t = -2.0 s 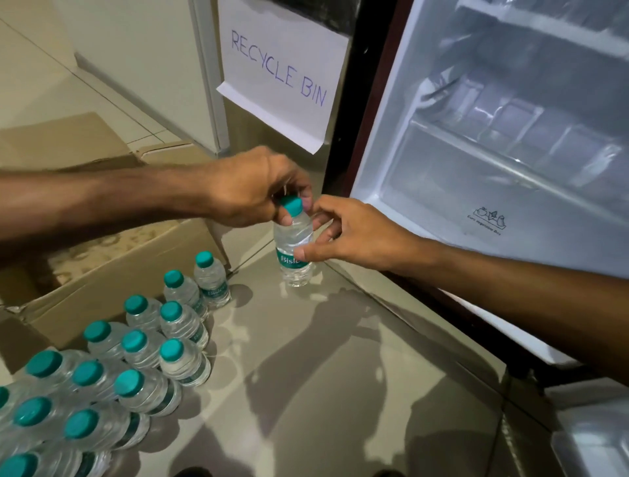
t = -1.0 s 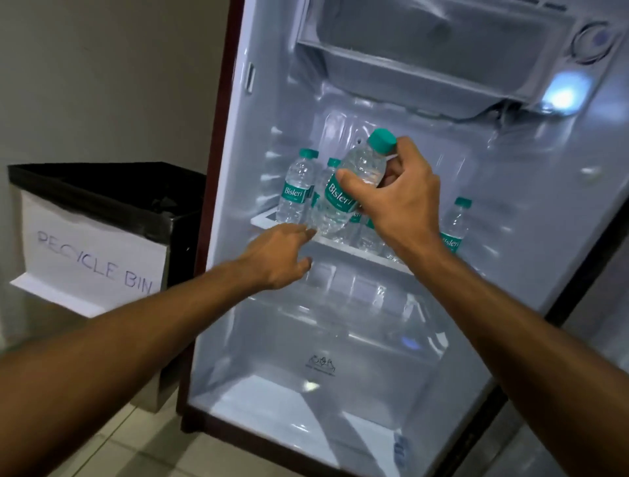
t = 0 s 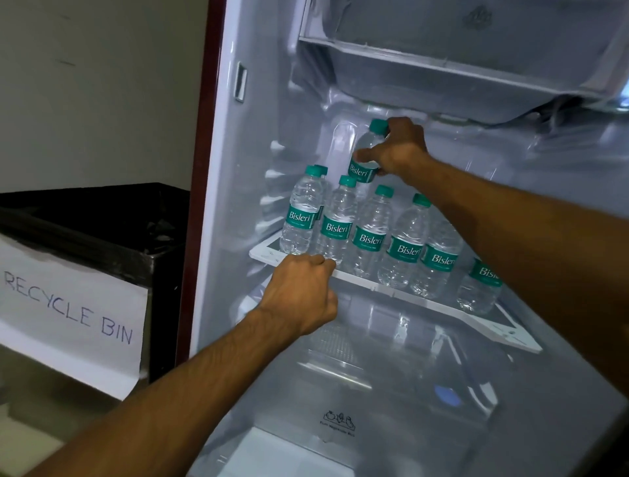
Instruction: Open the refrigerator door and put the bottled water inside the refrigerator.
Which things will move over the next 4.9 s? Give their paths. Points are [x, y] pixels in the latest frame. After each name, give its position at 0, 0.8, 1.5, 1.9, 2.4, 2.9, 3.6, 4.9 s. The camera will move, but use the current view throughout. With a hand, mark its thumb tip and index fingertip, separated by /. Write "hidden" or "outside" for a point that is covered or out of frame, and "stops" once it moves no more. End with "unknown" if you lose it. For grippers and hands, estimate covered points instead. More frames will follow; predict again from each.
small water bottle with teal cap: [367, 160] [355, 201] [369, 195] stops
small water bottle with teal cap: outside outside outside outside outside outside outside [326, 325]
left hand: [334, 284]/[331, 267] [329, 286]/[327, 277] [331, 289]/[331, 268] [281, 317]/[289, 273] outside outside outside [301, 274]/[311, 278]
right hand: [351, 158]/[375, 139] [348, 190]/[352, 196] [361, 147]/[378, 146] [304, 224]/[310, 216] outside/[125, 445] outside outside [310, 305]/[328, 258]

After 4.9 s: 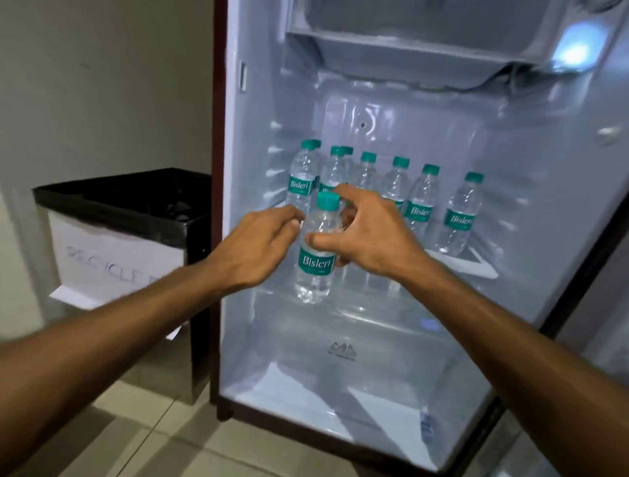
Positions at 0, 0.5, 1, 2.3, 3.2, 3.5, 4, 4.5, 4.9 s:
small water bottle with teal cap: [318, 250] [386, 104] [373, 131] [379, 170] hidden hidden hidden hidden hidden
left hand: [300, 220]/[308, 225] [347, 242]/[337, 214] [349, 244]/[337, 224] [347, 244]/[337, 225] [309, 266]/[309, 224] [232, 333]/[238, 302] outside outside [96, 473]/[110, 450]
right hand: [307, 239]/[318, 207] [363, 107]/[391, 77] [364, 137]/[375, 106] [371, 169]/[374, 166] [330, 163]/[332, 170] [247, 263]/[252, 269] [138, 457]/[149, 457] outside outside/[156, 447]

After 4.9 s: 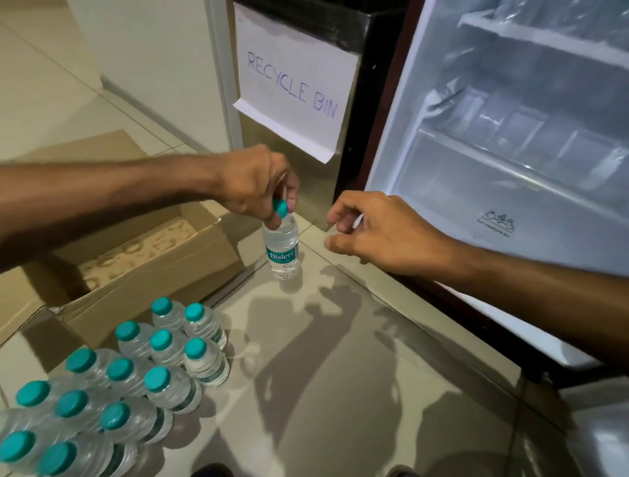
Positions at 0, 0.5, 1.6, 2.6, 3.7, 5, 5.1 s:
small water bottle with teal cap: [281, 241] [409, 192] outside outside hidden hidden hidden
left hand: [285, 222]/[294, 211] [438, 155]/[440, 128] [617, 106]/outside [616, 99]/outside [598, 96]/outside [223, 305]/[210, 296] [215, 315]/[195, 308]
right hand: [322, 239]/[329, 220] [409, 171]/[420, 156] outside outside outside [314, 234]/[317, 217] [311, 240]/[315, 225]

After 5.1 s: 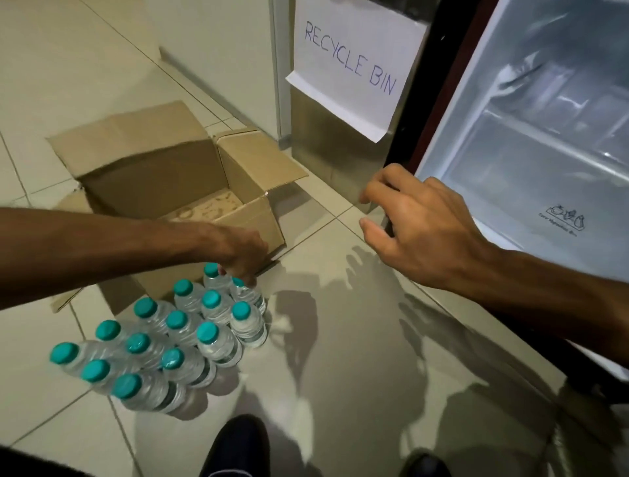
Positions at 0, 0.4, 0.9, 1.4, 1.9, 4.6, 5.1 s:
small water bottle with teal cap: [249, 296] [250, 293] [304, 251] [429, 171] [582, 98] outside hidden
left hand: [259, 283]/[241, 275] [256, 282]/[253, 270] [316, 234]/[321, 223] [445, 138]/[446, 125] outside outside outside
right hand: [362, 219]/[366, 205] [362, 239]/[367, 227] [357, 249]/[359, 225] [408, 169]/[426, 156] [580, 63]/[602, 38] outside outside

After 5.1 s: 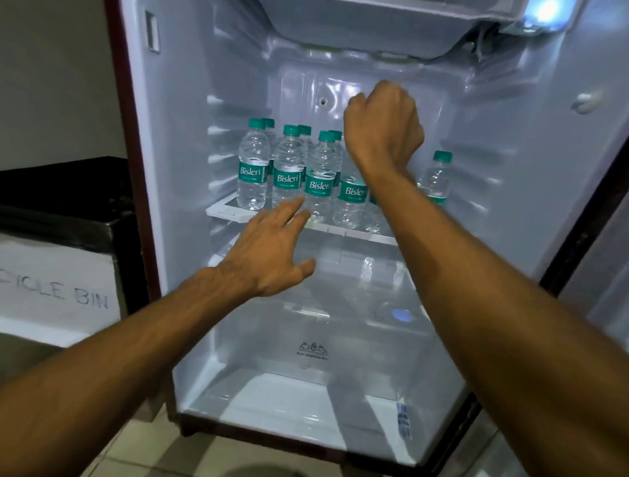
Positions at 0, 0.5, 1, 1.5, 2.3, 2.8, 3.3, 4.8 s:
small water bottle with teal cap: outside outside outside outside outside outside [191, 386] [422, 103]
left hand: [316, 260]/[306, 204] [147, 354]/[145, 296] outside outside outside [152, 432]/[149, 414] [225, 318]/[221, 301] [338, 258]/[340, 231]
right hand: [360, 97]/[361, 105] [148, 295]/[163, 291] outside outside outside [113, 475]/[139, 429] [198, 348]/[212, 326] [415, 104]/[427, 62]

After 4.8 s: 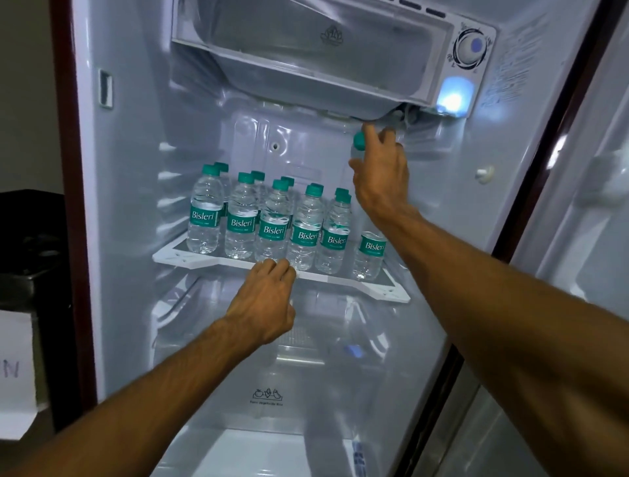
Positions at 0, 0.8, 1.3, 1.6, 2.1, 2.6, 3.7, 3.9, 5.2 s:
small water bottle with teal cap: [364, 167] [372, 203] [377, 225] stops
small water bottle with teal cap: hidden hidden hidden hidden hidden hidden outside outside [314, 252]
left hand: [293, 301]/[294, 274] [297, 304]/[287, 286] [298, 304]/[291, 277] [297, 311]/[294, 264] [111, 450]/[126, 374] outside outside outside [260, 276]/[256, 264]

